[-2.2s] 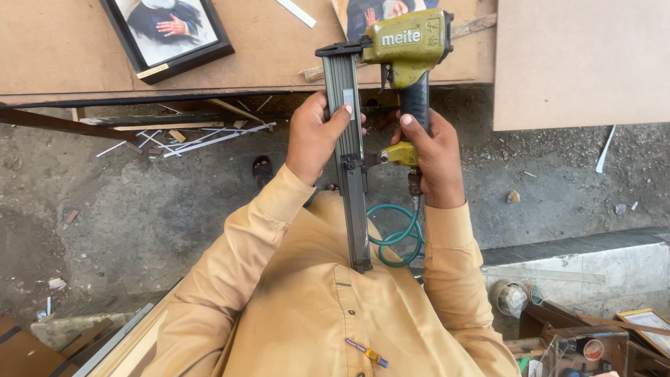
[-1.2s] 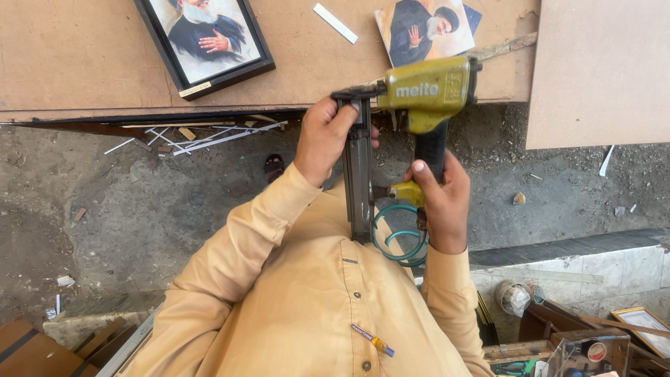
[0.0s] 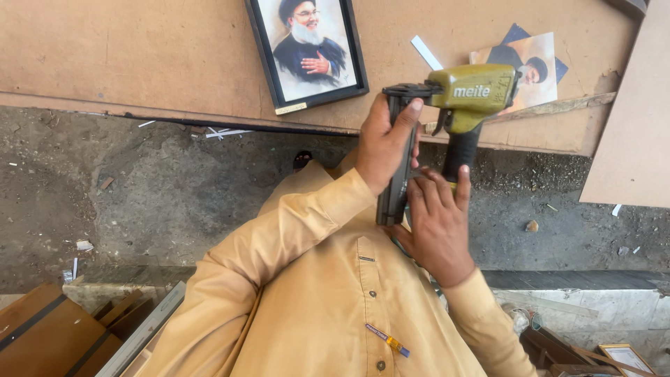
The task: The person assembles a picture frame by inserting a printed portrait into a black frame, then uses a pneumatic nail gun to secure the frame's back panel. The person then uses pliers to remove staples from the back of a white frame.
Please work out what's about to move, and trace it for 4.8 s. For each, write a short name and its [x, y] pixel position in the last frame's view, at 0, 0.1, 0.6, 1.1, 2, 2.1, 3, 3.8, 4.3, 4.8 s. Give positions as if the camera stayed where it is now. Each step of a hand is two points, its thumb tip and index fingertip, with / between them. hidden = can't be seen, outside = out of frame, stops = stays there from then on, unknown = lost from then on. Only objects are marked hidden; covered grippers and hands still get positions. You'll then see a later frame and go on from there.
yellow-green pneumatic nail gun: [461, 117] [465, 104] outside outside stops
black picture frame with portrait: [306, 44] [306, 44] [306, 44] [293, 45] [306, 49] [306, 48] [309, 36] [305, 51] [292, 31] [293, 39]
left hand: [417, 104]/[416, 102] [425, 86]/[423, 84] [310, 26]/[291, 8] [273, 46]/[244, 42] [277, 45]/[253, 44] [274, 46]/[253, 39] [289, 6]/outside [351, 44]/[298, 37] [364, 21]/outside [335, 31]/[294, 5]
right hand: [381, 225]/[412, 177] [395, 214]/[433, 151] [480, 17]/[487, 8] outside [321, 40]/[343, 41] [320, 45]/[342, 48] [318, 44]/[342, 27] [339, 57]/[343, 63] [319, 61]/[324, 34] [329, 35]/[312, 39]

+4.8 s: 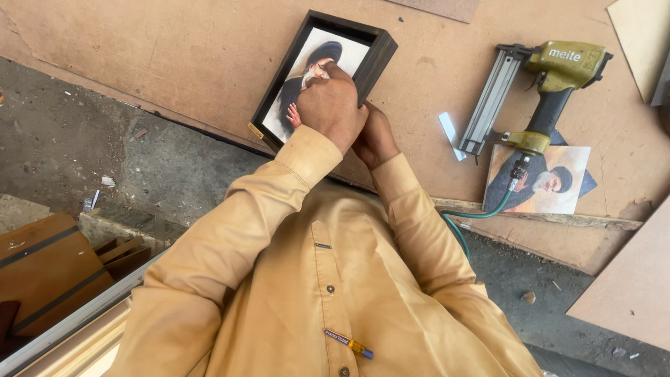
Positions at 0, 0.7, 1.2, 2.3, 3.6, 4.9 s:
yellow-green pneumatic nail gun: [553, 82] [553, 82] [553, 82] [553, 82] [344, 197] [338, 171]
black picture frame with portrait: [322, 87] [326, 89] [303, 74] [292, 112] [246, 43] [284, 48]
left hand: [360, 109]/[325, 75] [360, 116]/[318, 59] [251, 84]/[272, 48] [233, 104]/[268, 80] [225, 83]/[228, 77] [272, 98]/[263, 82]
right hand: [357, 101]/[340, 96] [343, 97]/[334, 80] [360, 74]/[360, 43] [533, 127]/[517, 114] [345, 230]/[358, 230] [332, 196]/[353, 199]

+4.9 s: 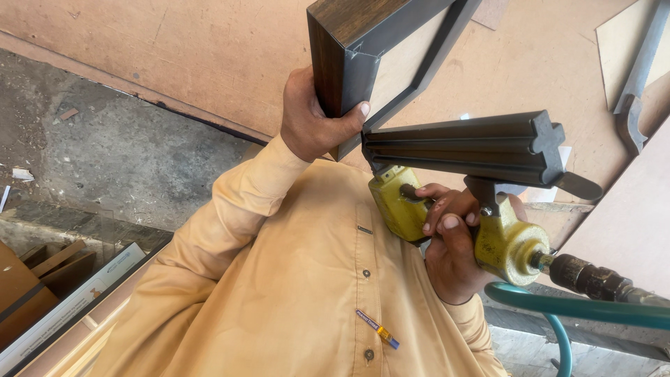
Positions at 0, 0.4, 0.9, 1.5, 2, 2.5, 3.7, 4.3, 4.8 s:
yellow-green pneumatic nail gun: [440, 188] [440, 187] [440, 188] [438, 187] [436, 187] [471, 205] [457, 211] [444, 189] [447, 191]
black picture frame with portrait: [387, 58] [387, 59] [382, 59] [383, 57] [381, 59] [369, 67] [363, 68] [395, 64] [399, 66]
left hand: [363, 108]/[354, 90] [362, 107]/[354, 89] [358, 100]/[348, 84] [355, 94]/[348, 76] [352, 91]/[350, 66] [305, 61]/[340, 41] [308, 98]/[320, 51] [357, 128]/[352, 101] [360, 129]/[356, 108]
right hand: [447, 216]/[474, 220] [445, 214]/[469, 217] [445, 215]/[470, 217] [442, 212]/[466, 217] [441, 211]/[464, 216] [494, 248]/[514, 254] [467, 248]/[488, 250] [456, 226]/[476, 227] [456, 226]/[477, 227]

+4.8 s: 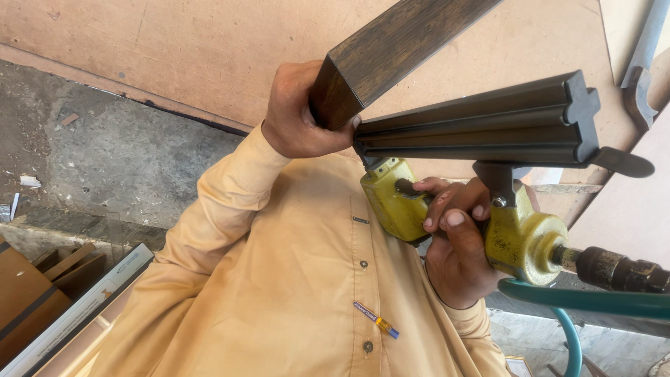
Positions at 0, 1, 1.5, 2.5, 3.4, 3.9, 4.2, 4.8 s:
yellow-green pneumatic nail gun: [440, 178] [460, 198] [508, 216] [547, 270] [455, 181] [458, 185] [460, 189] [503, 204]
black picture frame with portrait: [387, 52] [375, 68] [358, 78] [329, 139] [373, 71] [389, 71] [393, 75] [353, 82]
left hand: [351, 120]/[346, 98] [340, 106]/[334, 70] [279, 86]/[313, 31] [224, 118]/[297, 77] [340, 124]/[334, 108] [344, 131]/[355, 89] [345, 129]/[365, 77] [301, 93]/[319, 58]
right hand: [452, 214]/[474, 215] [477, 240]/[499, 240] [567, 274]/[603, 277] [591, 308]/[619, 311] [507, 213]/[525, 214] [506, 216]/[523, 219] [508, 219]/[525, 222] [571, 247]/[587, 248]

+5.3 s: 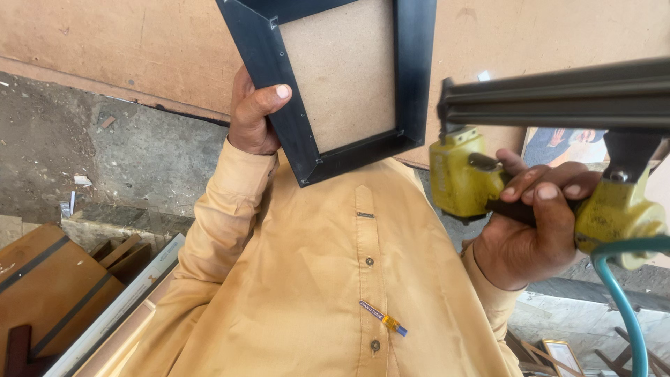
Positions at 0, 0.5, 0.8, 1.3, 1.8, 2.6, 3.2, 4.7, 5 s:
yellow-green pneumatic nail gun: [497, 162] [483, 107] [499, 105] [494, 109] [542, 168] [490, 178] [510, 178] [543, 178] [546, 180]
black picture frame with portrait: [338, 75] [344, 91] [367, 103] [371, 105] [357, 106] [352, 110] [360, 113] [375, 117] [378, 116]
left hand: [284, 93]/[300, 42] [277, 91]/[292, 48] [285, 109]/[315, 69] [292, 91]/[363, 92] [312, 81]/[380, 88] [306, 84]/[377, 95] [301, 109]/[367, 121] [299, 116]/[356, 132] [300, 113]/[355, 132]
right hand: [545, 188]/[565, 194] [477, 122]/[487, 124] [450, 112]/[469, 96] [447, 110]/[470, 104] [623, 202]/[621, 205] [546, 209]/[568, 216] [576, 204]/[600, 214] [632, 210]/[657, 216] [638, 221]/[666, 225]

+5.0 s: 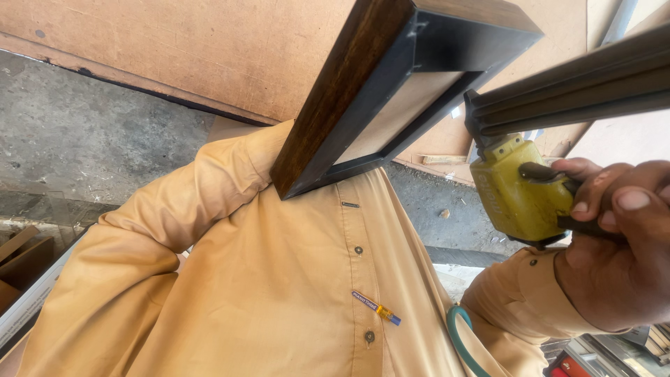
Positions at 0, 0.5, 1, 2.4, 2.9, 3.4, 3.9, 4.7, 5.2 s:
yellow-green pneumatic nail gun: [542, 170] [499, 181] [486, 177] [488, 171] [480, 163] [468, 163] [462, 157] [463, 105] [444, 83]
black picture frame with portrait: [392, 103] [387, 89] [383, 86] [322, 60] [302, 45] [308, 42] [313, 28] [312, 30] [344, 45]
left hand: [317, 90]/[359, 117] [317, 88]/[358, 116] [313, 82]/[355, 111] [301, 20]/[348, 51] [276, 4]/[324, 32] [195, 6]/[262, 26] [287, 49]/[281, 37] [263, 26]/outside [293, 35]/[290, 24]
right hand: [616, 202]/[638, 204] [538, 206]/[556, 211] [507, 203]/[523, 201] [509, 183]/[526, 180] [491, 171]/[511, 160] [480, 168]/[493, 162] [473, 167]/[490, 155] [468, 110]/[484, 105] [447, 93]/[465, 90]

